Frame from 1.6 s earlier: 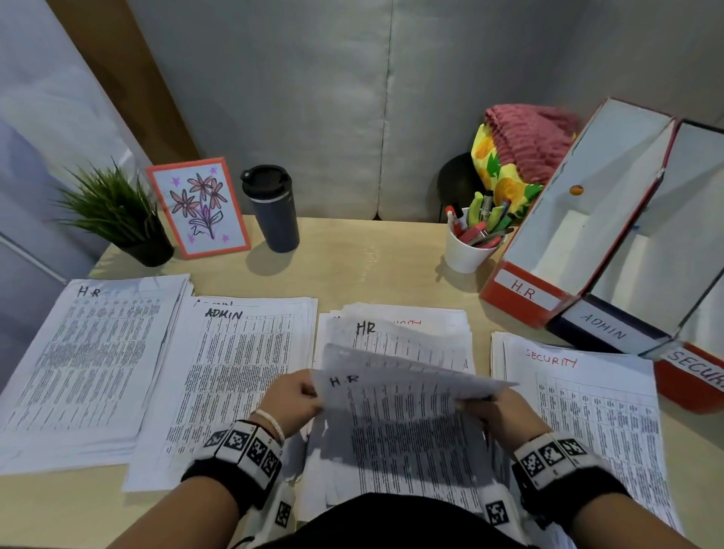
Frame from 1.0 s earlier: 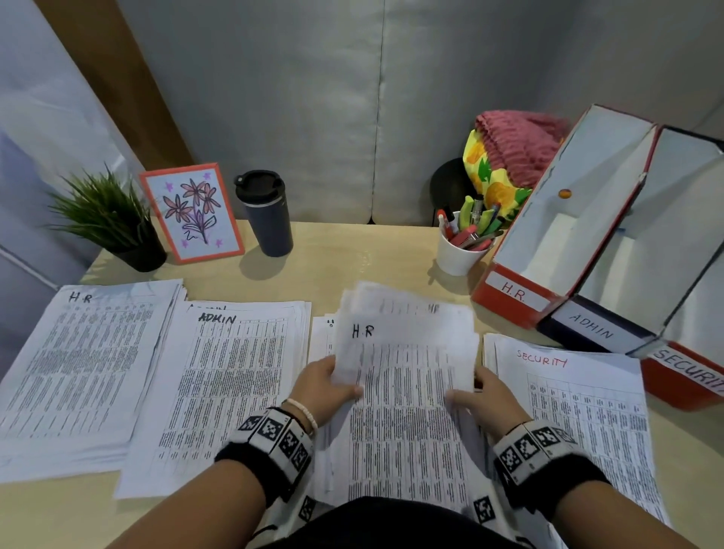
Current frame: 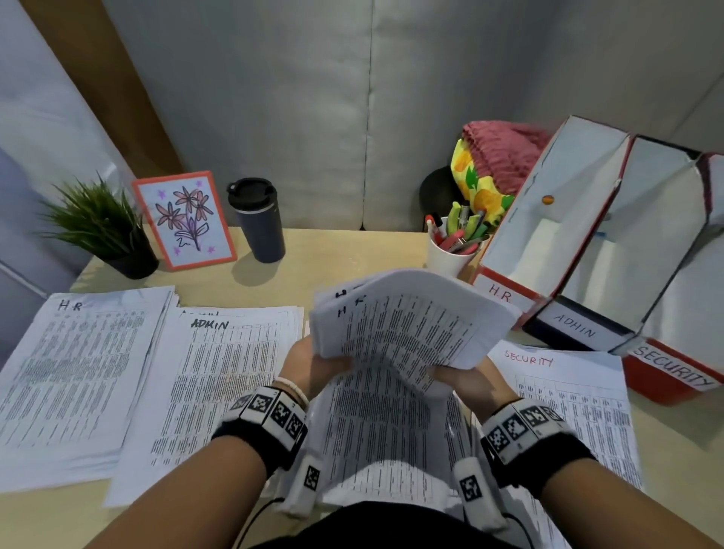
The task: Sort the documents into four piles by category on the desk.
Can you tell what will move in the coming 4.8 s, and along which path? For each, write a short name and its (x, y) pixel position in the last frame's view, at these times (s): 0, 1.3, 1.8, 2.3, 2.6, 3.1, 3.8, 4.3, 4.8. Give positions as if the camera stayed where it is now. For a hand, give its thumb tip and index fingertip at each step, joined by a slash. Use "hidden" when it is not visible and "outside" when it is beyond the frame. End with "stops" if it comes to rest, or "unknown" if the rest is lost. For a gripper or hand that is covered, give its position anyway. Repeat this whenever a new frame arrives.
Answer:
bunch of papers labeled HR in black: (402, 357) hidden hidden (69, 374) stops
single sheet labeled H-R in black: hidden (367, 390) (367, 390) (367, 390) (367, 390) (367, 390) (422, 392) (477, 370) (379, 355)

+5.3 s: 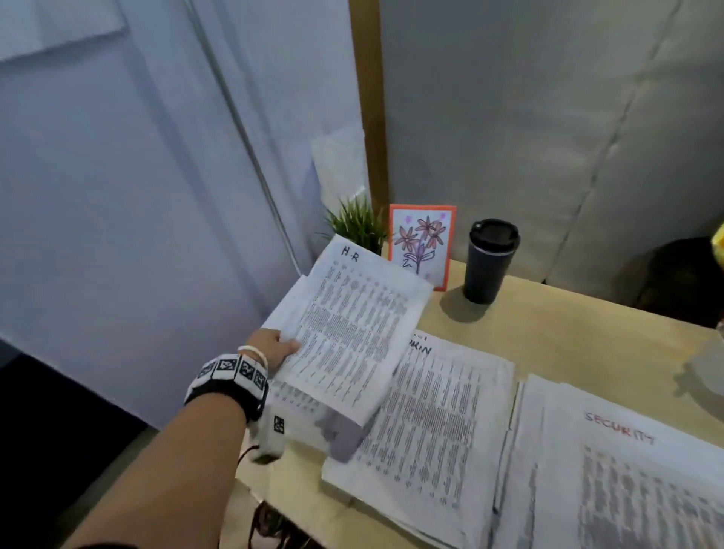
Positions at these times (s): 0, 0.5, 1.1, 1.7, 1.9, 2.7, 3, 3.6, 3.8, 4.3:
bunch of papers labeled SECURITY in red: (633, 487) (633, 487) (633, 487) outside outside (683, 548) outside outside outside outside

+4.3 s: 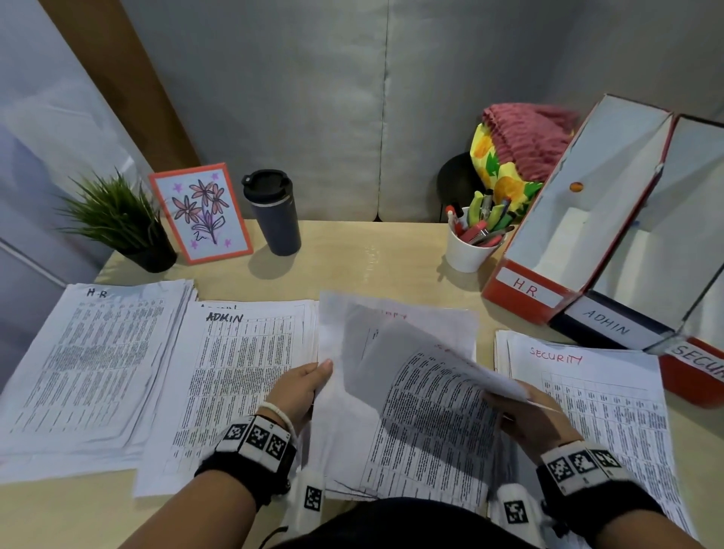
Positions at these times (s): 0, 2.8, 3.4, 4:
bunch of papers labeled SECURITY in red: (428, 413) (425, 411) (422, 371) (483, 377)
left hand: (337, 356)/(334, 385) (347, 439)/(365, 410) (369, 367)/(363, 336) (414, 365)/(410, 356)
right hand: (471, 396)/(476, 393) (473, 387)/(468, 377) (467, 374)/(456, 342) (528, 395)/(525, 378)

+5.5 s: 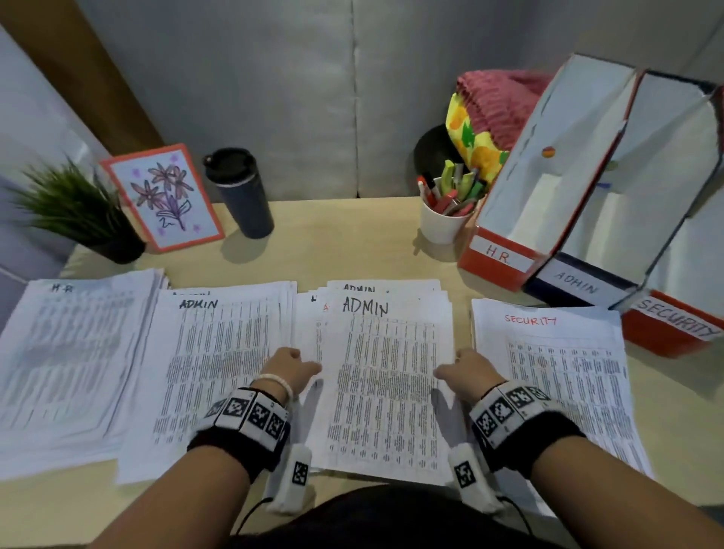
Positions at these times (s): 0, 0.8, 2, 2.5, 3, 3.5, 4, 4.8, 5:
bunch of papers labeled ADMIN in black: (385, 387) (406, 339) (334, 406) (350, 415) (359, 365) (352, 383) (356, 398) (368, 382) (363, 385)
left hand: (321, 367)/(299, 356) (305, 355)/(291, 347) (296, 387)/(312, 385) (314, 355)/(300, 353) (291, 342)/(294, 358) (314, 359)/(313, 360) (311, 383)/(317, 379) (286, 381)/(302, 359) (305, 371)/(304, 363)
right hand: (437, 369)/(457, 353) (503, 325)/(498, 337) (424, 378)/(418, 374) (429, 374)/(427, 380) (434, 363)/(433, 362) (445, 377)/(436, 377) (426, 340)/(422, 339) (439, 371)/(442, 368) (430, 374)/(431, 367)

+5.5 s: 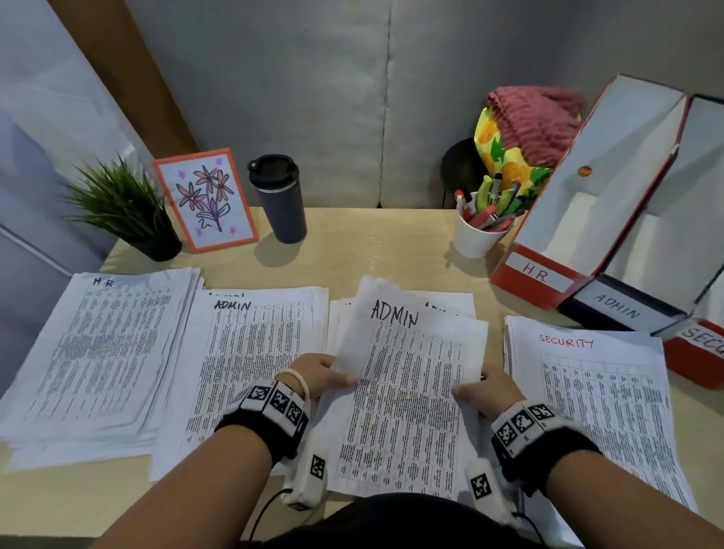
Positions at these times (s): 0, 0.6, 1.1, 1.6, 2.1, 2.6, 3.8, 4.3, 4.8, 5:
bunch of papers labeled ADMIN in black: (404, 396) (422, 341) (423, 335) (393, 308) (232, 366) stops
single sheet labeled ADMIN in red: hidden (405, 450) (405, 450) (405, 450) (405, 450) (405, 450) (515, 325) (491, 336) (335, 351) (272, 364)
left hand: (358, 380)/(348, 378) (358, 330)/(359, 318) (367, 345)/(367, 335) (334, 344)/(335, 338) (179, 384)/(181, 358) (228, 358)/(228, 330) (346, 373)/(327, 356) (366, 351)/(346, 362) (275, 361)/(276, 364) (215, 379)/(207, 376)
right hand: (450, 389)/(458, 381) (473, 331)/(473, 320) (468, 356)/(464, 319) (451, 343)/(456, 342) (313, 367)/(324, 373) (362, 350)/(366, 353) (565, 343)/(558, 352) (543, 355)/(529, 353) (402, 347)/(393, 342) (337, 367)/(334, 355)

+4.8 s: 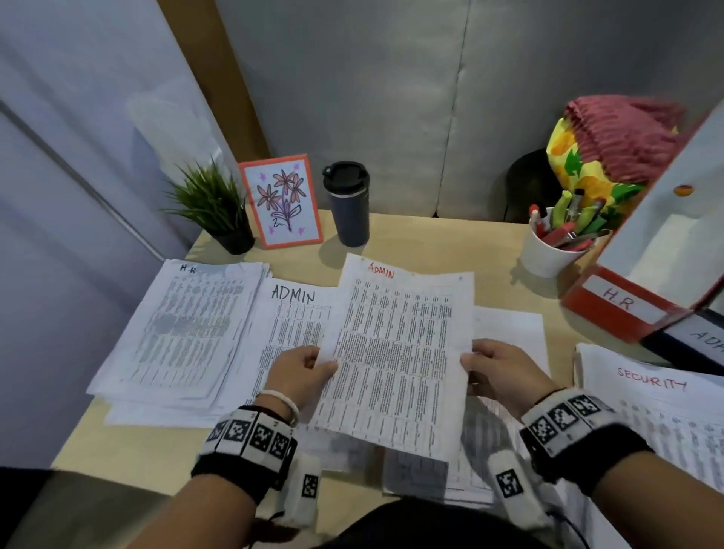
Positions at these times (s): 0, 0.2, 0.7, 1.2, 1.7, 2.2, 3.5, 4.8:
single sheet labeled ADMIN in red: (396, 357) (334, 362) (299, 366) stops
papers with small red HR label: (503, 334) (503, 334) (503, 334) (503, 334) (469, 396) (583, 369) (468, 413) (467, 408)
left hand: (336, 360)/(336, 362) (279, 369)/(272, 365) (260, 365)/(240, 333) (406, 379)/(387, 350) (409, 377)/(382, 350) (396, 370)/(381, 341) (382, 389)/(409, 388) (420, 395)/(415, 382)
right hand: (463, 362)/(453, 356) (395, 373)/(393, 361) (408, 362)/(411, 343) (524, 390)/(556, 376) (526, 390)/(542, 390) (660, 388)/(651, 406) (525, 387)/(523, 375) (520, 401)/(519, 391)

